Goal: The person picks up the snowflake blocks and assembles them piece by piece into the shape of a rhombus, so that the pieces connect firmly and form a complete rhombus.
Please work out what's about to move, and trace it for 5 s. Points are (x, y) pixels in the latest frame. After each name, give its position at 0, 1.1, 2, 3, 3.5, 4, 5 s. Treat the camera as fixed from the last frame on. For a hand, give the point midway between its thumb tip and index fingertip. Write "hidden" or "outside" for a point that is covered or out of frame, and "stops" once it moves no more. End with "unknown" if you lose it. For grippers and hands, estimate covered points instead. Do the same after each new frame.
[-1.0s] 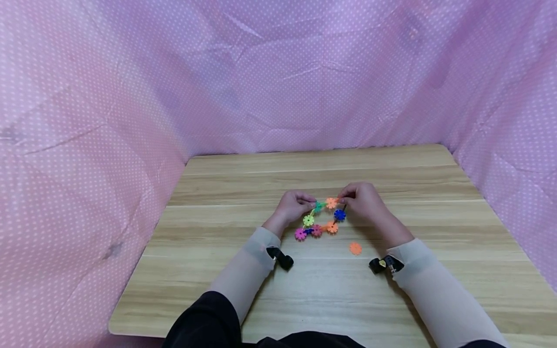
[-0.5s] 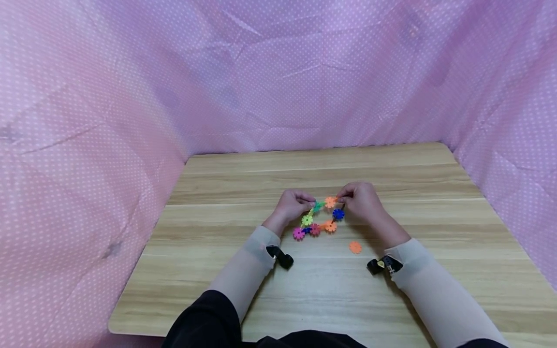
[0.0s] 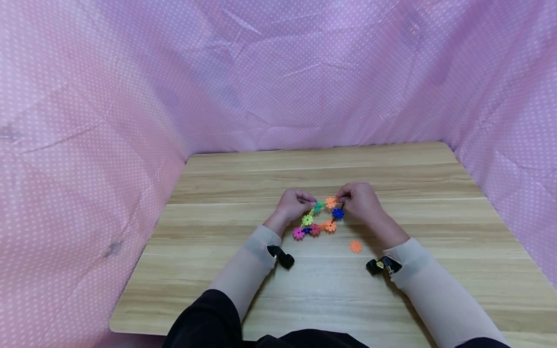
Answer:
orange snowflake block: (356, 246) (356, 226) (354, 200) (347, 200) (345, 197) stops
left hand: (314, 204) (318, 200) (329, 208) stops
right hand: (340, 200) (356, 223) (355, 199) (346, 197) (343, 201) (341, 201) (342, 208)

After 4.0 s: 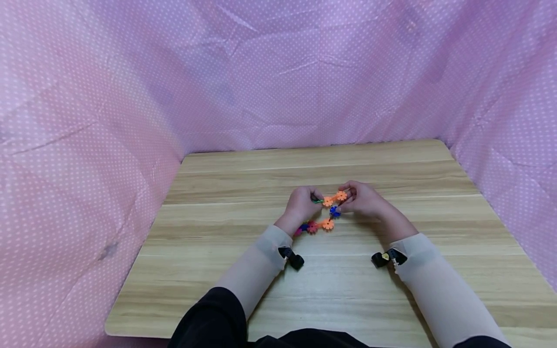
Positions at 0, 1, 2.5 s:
multicolored snowflake block assembly: (319, 216) (323, 218) (340, 229)
orange snowflake block: (341, 195) (339, 194) (323, 201)
right hand: (338, 200) (339, 206) (330, 208)

